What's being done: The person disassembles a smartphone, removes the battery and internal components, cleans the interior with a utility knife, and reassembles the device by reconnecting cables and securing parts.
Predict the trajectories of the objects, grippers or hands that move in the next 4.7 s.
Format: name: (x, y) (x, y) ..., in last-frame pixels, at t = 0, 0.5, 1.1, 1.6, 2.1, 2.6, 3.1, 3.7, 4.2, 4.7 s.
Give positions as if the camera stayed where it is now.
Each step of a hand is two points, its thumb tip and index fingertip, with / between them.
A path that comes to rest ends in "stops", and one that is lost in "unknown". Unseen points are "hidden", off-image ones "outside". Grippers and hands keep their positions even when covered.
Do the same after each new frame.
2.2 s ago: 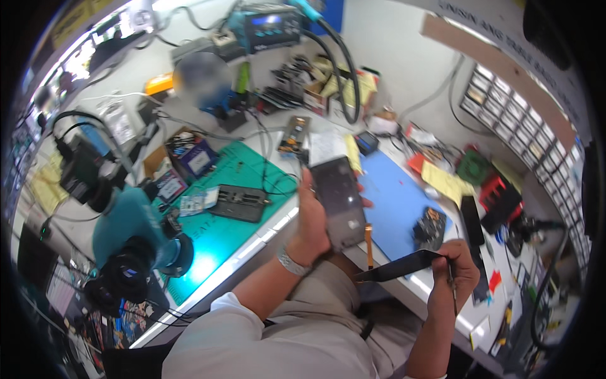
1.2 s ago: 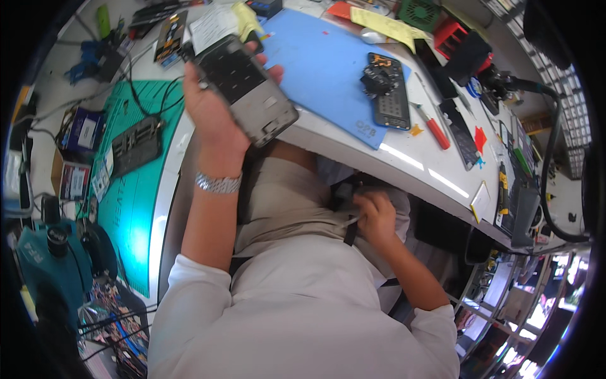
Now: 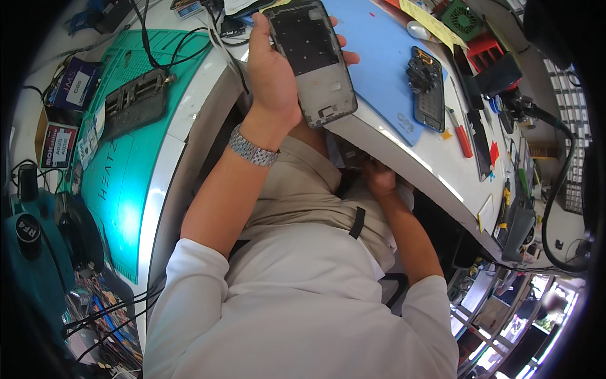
gray phone midframe: (312, 63) (290, 66) (310, 72) (383, 149) (343, 108) (376, 184) (361, 191) (346, 208) (339, 207) (337, 206)
detached phone screen with flex cable: (352, 169) hidden hidden hidden hidden hidden hidden (364, 165) stops
thin metal pry tool: hidden hidden hidden (491, 155) (494, 169) stops
yellow and black rotary tool: (505, 226) (505, 226) (505, 226) (505, 226) (506, 196) (507, 205) (507, 213) (407, 232) (389, 221) (384, 219)
left hand: (255, 19)/(327, 16) (240, 24)/(297, 15) (261, 17)/(327, 25) (359, 78)/(405, 110) (309, 42)/(369, 68) (356, 119)/(396, 153) (344, 161)/(370, 147) (354, 196)/(360, 186) (348, 200)/(351, 187) (346, 196)/(350, 183)
right hand: (363, 167)/(362, 157) (366, 145)/(368, 138) (358, 199)/(353, 194) (490, 167)/(495, 164) (504, 200)/(499, 204) (505, 219)/(500, 191) (500, 230)/(501, 198) (393, 263)/(407, 218) (386, 230)/(387, 209) (369, 245)/(387, 207)

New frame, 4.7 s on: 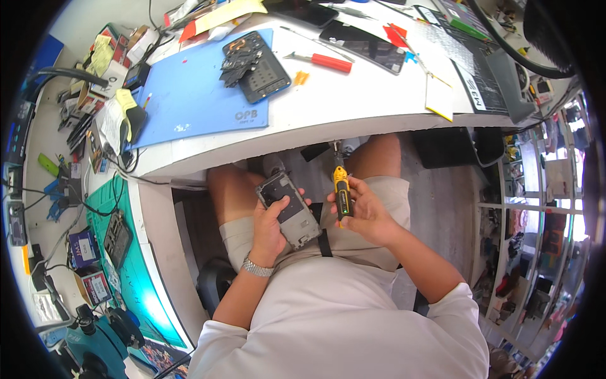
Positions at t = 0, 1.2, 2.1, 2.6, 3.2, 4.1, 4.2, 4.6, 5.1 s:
gray phone midframe: (289, 210) (297, 210) (302, 213) (287, 197) hidden (303, 200) stops
yellow and black rotary tool: (342, 189) (323, 205) (316, 212) (325, 205) (318, 192) (311, 222) (310, 222) (314, 219) (314, 217)
left hand: (288, 198)/(289, 183) (300, 202)/(296, 189) (303, 204)/(299, 183) (288, 201)/(290, 188) (248, 203)/(253, 187) (296, 216)/(284, 191) stops
right hand: (343, 223)/(339, 176) (319, 213)/(321, 196) (316, 221)/(317, 202) (317, 213)/(324, 194) (307, 206)/(307, 176) (314, 229)/(309, 207) (314, 231)/(308, 209) (316, 228)/(311, 207) (317, 225)/(311, 205)

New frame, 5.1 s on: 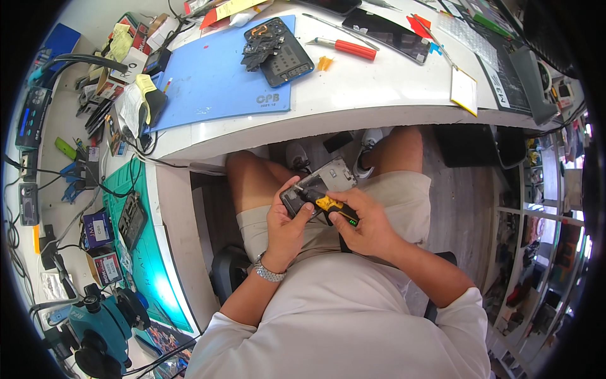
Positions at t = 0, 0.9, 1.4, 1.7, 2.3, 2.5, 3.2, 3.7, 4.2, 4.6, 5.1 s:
gray phone midframe: (318, 189) (307, 189) (314, 195) (321, 202) (318, 205) (320, 204) (316, 204) (319, 191) (316, 185) (309, 185) (308, 186)
yellow and black rotary tool: (333, 207) (361, 180) (350, 191) (345, 192) (342, 198) (349, 190) (350, 189) (342, 200) (342, 198) (354, 184) (359, 180)
left hand: (311, 205)/(300, 179) (298, 206)/(283, 180) (305, 202)/(299, 179) (313, 205)/(312, 188) (313, 197)/(317, 194) (311, 199)/(314, 194) (305, 198)/(305, 189) (312, 202)/(301, 177) (311, 201)/(294, 177) (304, 201)/(286, 178) (301, 201)/(284, 179)
right hand: (336, 215)/(331, 195) (360, 186)/(360, 169) (348, 198)/(346, 177) (345, 202)/(341, 180) (344, 206)/(339, 185) (351, 198)/(346, 177) (350, 197)/(347, 176) (343, 208)/(338, 187) (343, 207)/(339, 186) (354, 191)/(352, 172) (360, 187)/(358, 169)

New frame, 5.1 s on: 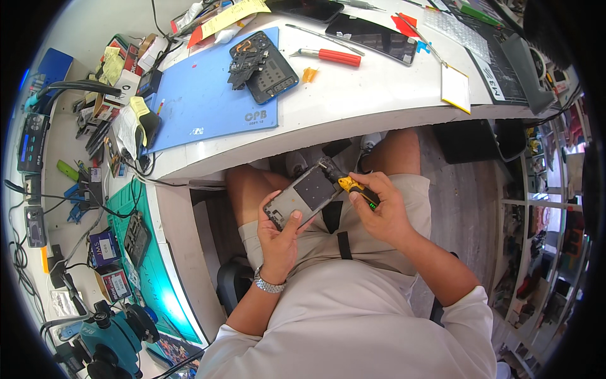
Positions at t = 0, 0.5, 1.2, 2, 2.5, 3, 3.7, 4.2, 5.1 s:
gray phone midframe: (304, 197) (304, 195) (319, 205) (323, 208) (323, 209) (320, 207) (314, 205) (298, 204) (261, 201)
yellow and black rotary tool: (354, 188) (364, 179) (344, 200) (337, 203) (337, 204) (341, 200) (348, 192) (347, 202) (464, 53)
left hand: (298, 212)/(280, 191) (295, 211)/(279, 194) (316, 218)/(307, 200) (326, 224)/(314, 208) (326, 225)/(312, 210) (323, 224)/(310, 210) (317, 222)/(301, 208) (300, 220)/(285, 203) (240, 209)/(261, 175)
right hand: (356, 195)/(353, 177) (364, 187)/(363, 167) (344, 205)/(340, 185) (338, 212)/(334, 192) (339, 211)/(335, 191) (342, 208)/(337, 188) (349, 199)/(346, 179) (347, 235)/(346, 178) (468, 68)/(471, 48)

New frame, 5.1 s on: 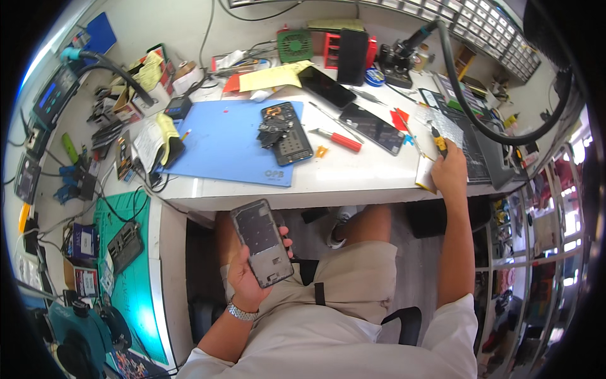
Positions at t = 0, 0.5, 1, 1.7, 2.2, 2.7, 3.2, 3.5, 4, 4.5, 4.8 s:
gray phone midframe: (262, 243) (272, 205) (242, 208) (268, 219) (269, 221) (269, 224) (268, 227) (269, 230) (270, 232) stops
left hand: (244, 245)/(265, 222) (242, 221)/(283, 198) (213, 213)/(245, 184) (228, 212)/(274, 192) (236, 213)/(273, 194) (237, 216)/(274, 199) (232, 217)/(277, 203) (230, 216)/(281, 208) (238, 219)/(284, 209) (233, 225)/(284, 211) (237, 226)/(280, 212)
right hand: (442, 156)/(448, 139) (261, 274)/(254, 226) (276, 267)/(272, 225) (299, 254)/(290, 238) (292, 258)/(291, 246) (288, 256)/(285, 246) (292, 255)/(282, 246) (300, 256)/(295, 252) (311, 253)/(310, 247) (303, 259)/(299, 259) (295, 259)/(292, 260)

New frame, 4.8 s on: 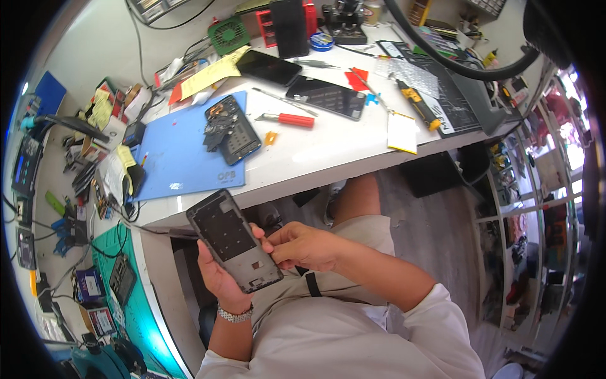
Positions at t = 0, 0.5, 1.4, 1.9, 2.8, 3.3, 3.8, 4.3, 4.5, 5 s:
gray phone midframe: (234, 241) (241, 230) (231, 230) (232, 235) (184, 164) stops
left hand: (197, 241)/(235, 217) (204, 228)/(240, 205) (197, 229)/(231, 209) (201, 231)/(226, 209) (166, 149)/(168, 157) (275, 236)/(268, 217) (250, 233)/(235, 218) (255, 244)/(247, 237) (238, 232)/(220, 222) (251, 238)/(237, 225)
right hand: (269, 258)/(266, 260) (275, 220)/(259, 191) (262, 252)/(262, 251) (271, 240)/(268, 239) (303, 199)/(302, 193) (333, 221)/(327, 205) (361, 181)/(368, 170) (340, 213)/(343, 201) (342, 211)/(343, 198) (224, 124)/(219, 114)

